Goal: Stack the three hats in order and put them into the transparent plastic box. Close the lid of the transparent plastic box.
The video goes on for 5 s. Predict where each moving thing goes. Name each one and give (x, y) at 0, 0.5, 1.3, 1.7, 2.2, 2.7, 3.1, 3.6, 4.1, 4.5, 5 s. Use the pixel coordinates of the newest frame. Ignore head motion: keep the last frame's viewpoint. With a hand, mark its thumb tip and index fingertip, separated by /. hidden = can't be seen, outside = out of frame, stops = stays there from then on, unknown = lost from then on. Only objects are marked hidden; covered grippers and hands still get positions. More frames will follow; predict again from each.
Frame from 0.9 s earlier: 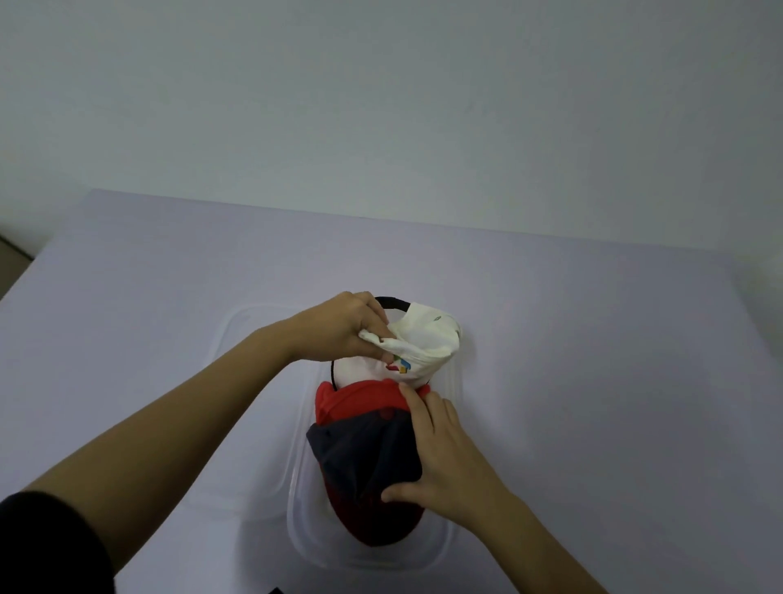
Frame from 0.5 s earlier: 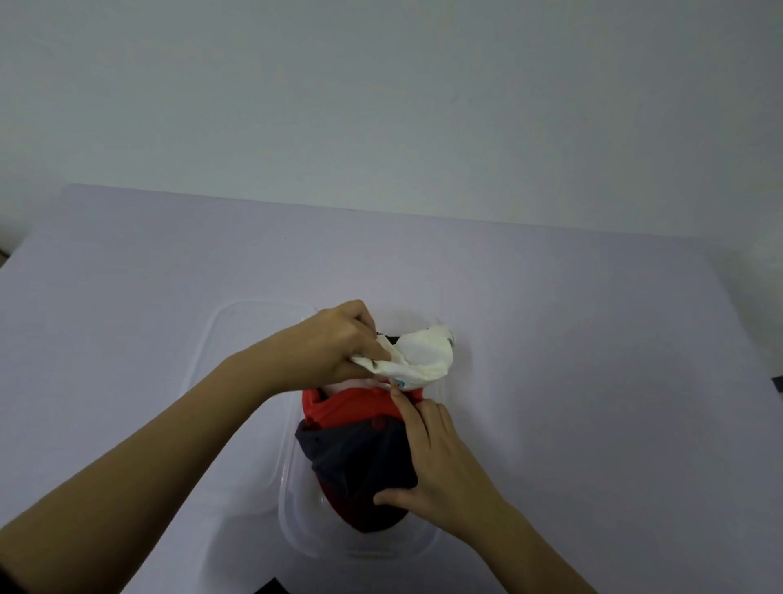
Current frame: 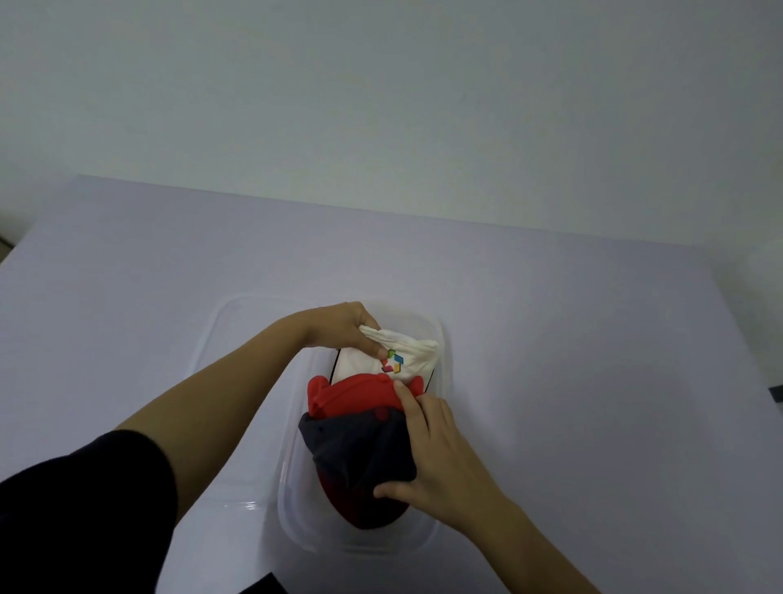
white cap with colorful logo: (391, 356) (390, 333) (381, 336) (376, 331) stops
red cap: (361, 396) (373, 363) (373, 363) (371, 359) stops
navy cap with dark red brim: (362, 463) (369, 449) stops
transparent plastic lid: (251, 410) (251, 410) (251, 410) (251, 410) (251, 410) (251, 410) (251, 410) (243, 398) (194, 382) (328, 428) (369, 436)
left hand: (387, 357)/(380, 361) (381, 341)/(376, 345) (354, 326)/(345, 306) (342, 364)/(322, 368) (327, 356)/(324, 365) (314, 398)/(330, 385) (319, 393)/(324, 388) (210, 423)/(157, 433) (154, 400)/(111, 383) (254, 425)/(242, 358) (322, 412)/(303, 372)
right hand: (366, 486)/(395, 374) (431, 337)/(429, 307) (420, 326)/(421, 316) (412, 366)/(429, 369) (445, 372)/(419, 359) (417, 424)/(404, 401) (417, 428)/(419, 389) (428, 476)/(442, 442) (418, 467)/(450, 434) (420, 404)/(428, 371) (425, 406)/(453, 371)

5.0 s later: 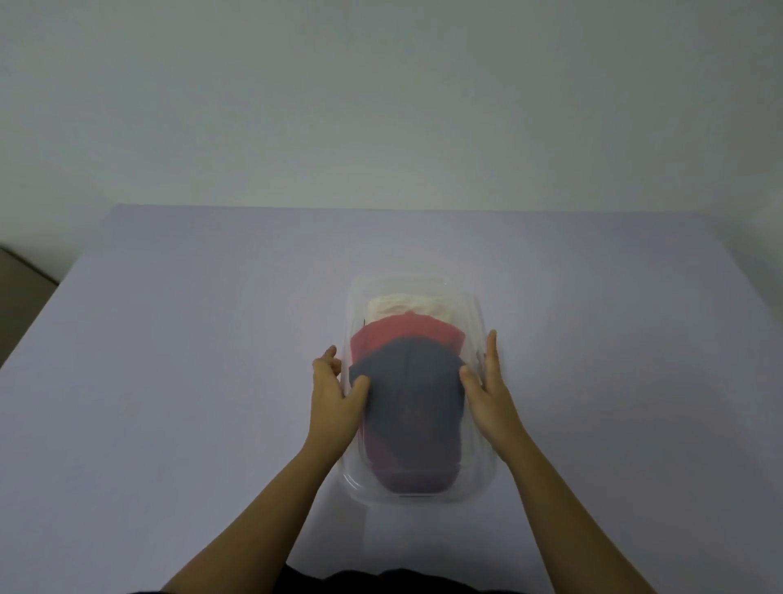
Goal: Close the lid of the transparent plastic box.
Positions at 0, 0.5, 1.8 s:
left hand: (370, 374)/(347, 344) (363, 348)/(358, 335) (366, 409)/(328, 387)
right hand: (462, 363)/(484, 332) (458, 354)/(476, 335) (458, 415)/(487, 399)

